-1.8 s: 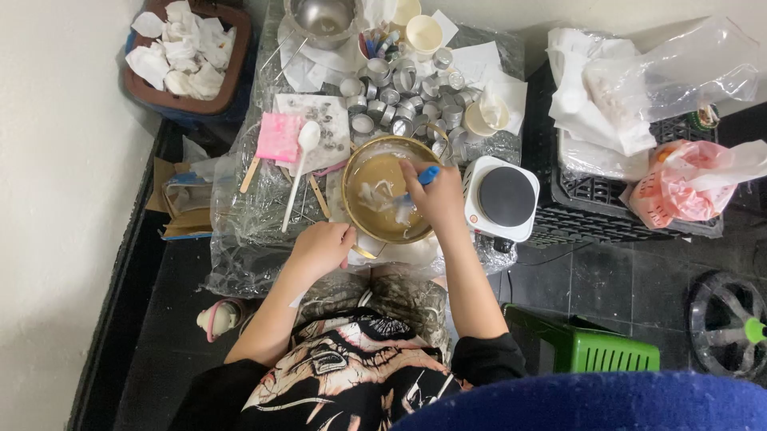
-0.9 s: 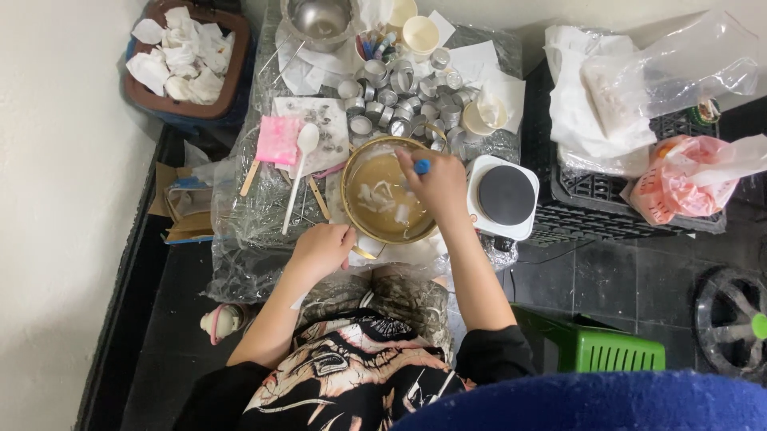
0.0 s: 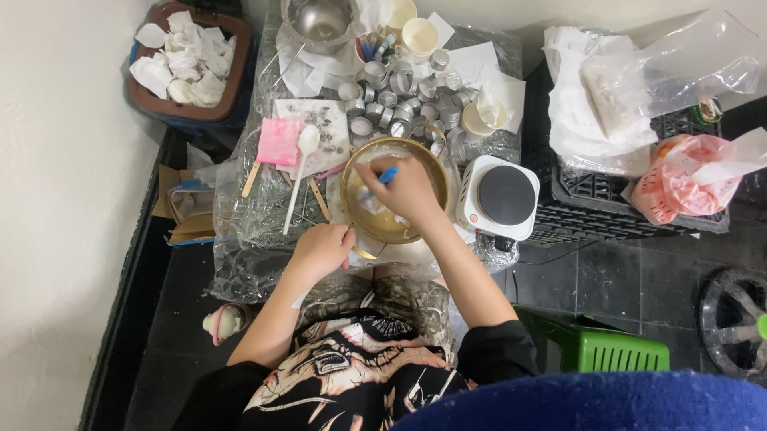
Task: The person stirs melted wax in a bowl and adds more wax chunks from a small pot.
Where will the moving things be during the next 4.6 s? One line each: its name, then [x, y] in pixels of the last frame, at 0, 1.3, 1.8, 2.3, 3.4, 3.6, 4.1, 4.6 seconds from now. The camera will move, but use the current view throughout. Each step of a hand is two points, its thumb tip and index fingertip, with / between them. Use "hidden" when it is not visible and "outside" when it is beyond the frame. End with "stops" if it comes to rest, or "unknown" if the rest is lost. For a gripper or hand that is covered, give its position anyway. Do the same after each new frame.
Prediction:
blue silicone spatula: [379, 183] [456, 183] [442, 178] [427, 164] [414, 171] [438, 170] [426, 158] [425, 154]
left hand: [352, 231]/[347, 250] [357, 231]/[353, 247] [358, 233]/[355, 242] [350, 229]/[345, 235] [349, 226]/[345, 229] [369, 243]/[350, 229] [358, 240]/[344, 225] [351, 235]/[343, 222]
right hand: [358, 169]/[374, 183] [444, 175]/[455, 180] [434, 171]/[445, 177] [420, 159]/[430, 160] [406, 168]/[416, 165] [430, 164]/[441, 165] [416, 155]/[425, 153] [418, 153]/[427, 149]

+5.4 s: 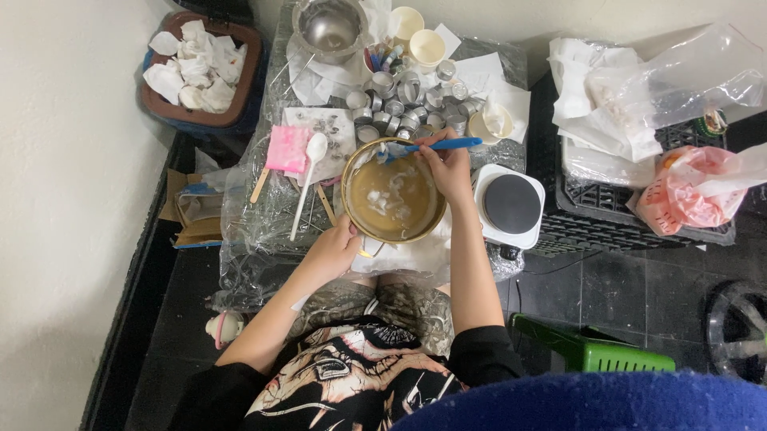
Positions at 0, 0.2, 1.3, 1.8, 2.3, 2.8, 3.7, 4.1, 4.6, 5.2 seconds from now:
blue silicone spatula: [428, 147] [419, 145] [445, 188] [443, 197] [431, 203] [445, 211] [452, 200] [437, 199] [471, 194] [442, 174]
left hand: [356, 236]/[351, 229] [355, 234]/[351, 228] [361, 236]/[355, 227] [363, 238]/[357, 229] [370, 244]/[364, 235] stops
right hand: [422, 146]/[430, 143] [412, 145]/[418, 141] [441, 172]/[438, 178] [447, 181]/[435, 192] [431, 189]/[424, 200] [445, 192]/[434, 208] [455, 181]/[443, 191] [435, 188]/[428, 196] [474, 165]/[459, 192] [432, 146]/[433, 169]

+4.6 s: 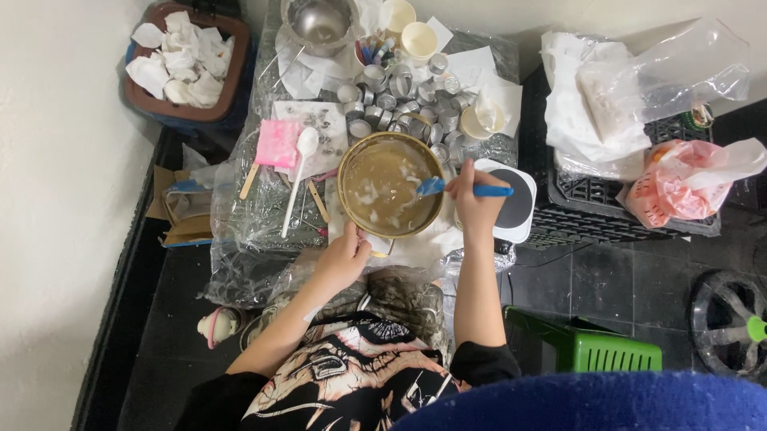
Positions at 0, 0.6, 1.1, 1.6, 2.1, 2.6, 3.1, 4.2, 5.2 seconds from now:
blue silicone spatula: [464, 189] [435, 169] [447, 187] [449, 199] [433, 161] [426, 157] [441, 183] [446, 187] [447, 193]
right hand: [467, 160]/[452, 187] [424, 141]/[426, 164] [438, 157]/[435, 181] [447, 171]/[437, 196] [420, 137]/[423, 156] [407, 131]/[413, 153] [436, 149]/[431, 180] [451, 163]/[438, 187] [448, 168]/[436, 190]

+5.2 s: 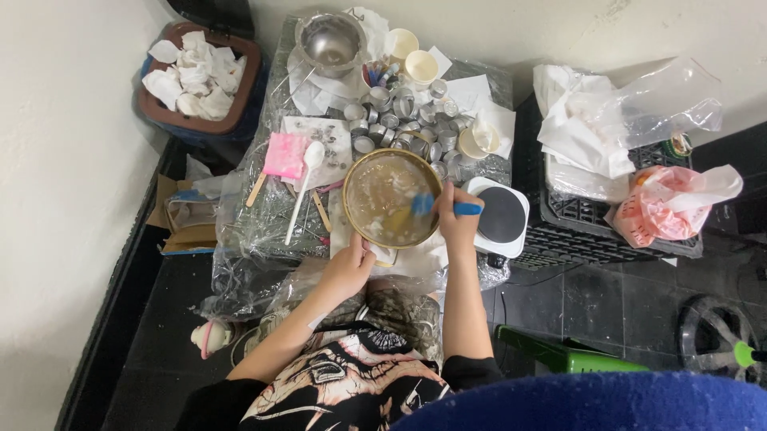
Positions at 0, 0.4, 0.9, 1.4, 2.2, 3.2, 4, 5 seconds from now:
blue silicone spatula: [446, 207] [443, 201] [425, 211] [438, 214] [433, 206] [432, 215] [421, 227] [439, 216]
right hand: [448, 184]/[436, 205] [441, 181]/[434, 196] [419, 190]/[417, 210] [437, 192]/[430, 213] [429, 190]/[425, 202] [430, 199]/[427, 210] [418, 207]/[412, 220] [442, 192]/[431, 216]

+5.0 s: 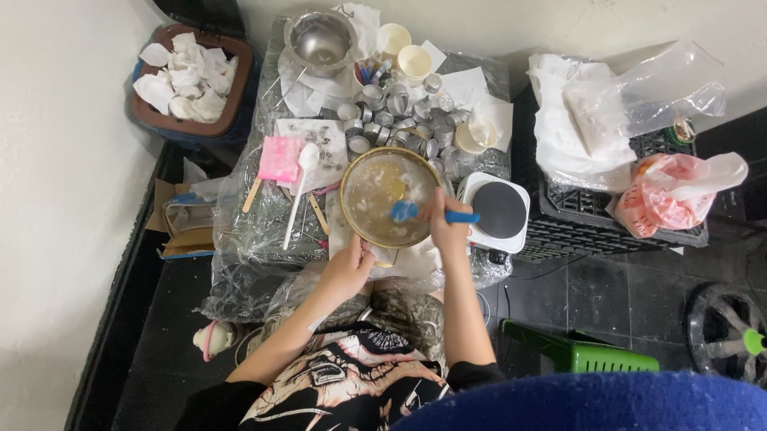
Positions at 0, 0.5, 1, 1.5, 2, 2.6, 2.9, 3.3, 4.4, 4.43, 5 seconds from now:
blue silicone spatula: [434, 214] [437, 177] [457, 189] [445, 196] [439, 207] [406, 229] [384, 221] [399, 196] [376, 187] [377, 187] [374, 209]
left hand: [370, 253]/[363, 241] [369, 253]/[363, 243] [337, 226]/[350, 230] [331, 223]/[340, 221] [333, 222]/[341, 221] [339, 223]/[346, 220] [341, 226]/[351, 223] [340, 227]/[352, 223] [343, 229]/[353, 228] stops
right hand: [436, 190]/[426, 214] [419, 178]/[431, 173] [441, 186]/[449, 185] [428, 187]/[439, 193] [427, 186]/[429, 201] [396, 214]/[404, 229] [375, 208]/[374, 215] [385, 187]/[386, 195] [369, 177]/[370, 182] [372, 175]/[373, 181] [364, 204]/[364, 202]

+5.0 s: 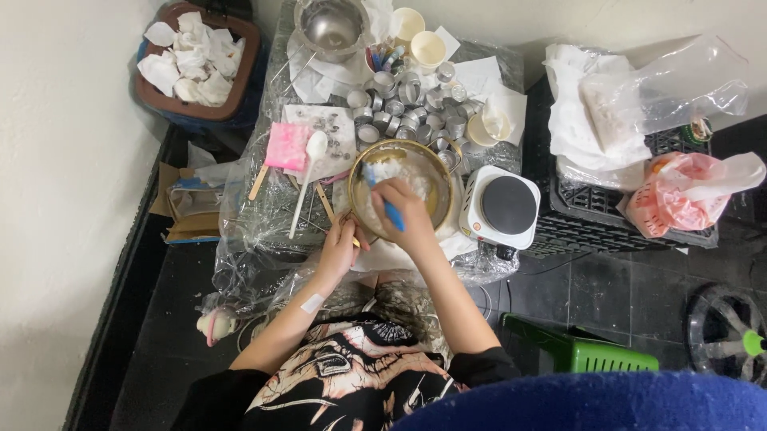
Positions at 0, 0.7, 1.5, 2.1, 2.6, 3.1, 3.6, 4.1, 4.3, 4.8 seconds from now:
blue silicone spatula: [385, 201] [418, 149] [443, 158] [444, 170] [445, 177] [443, 209] [406, 210] [409, 210] [408, 197] [412, 184]
right hand: [374, 195]/[374, 193] [408, 131]/[412, 143] [429, 143]/[438, 156] [425, 157]/[444, 166] [430, 154]/[450, 175] [433, 186]/[438, 210] [396, 195]/[407, 212] [400, 194]/[405, 208] [407, 178]/[398, 192] [420, 163]/[409, 174]

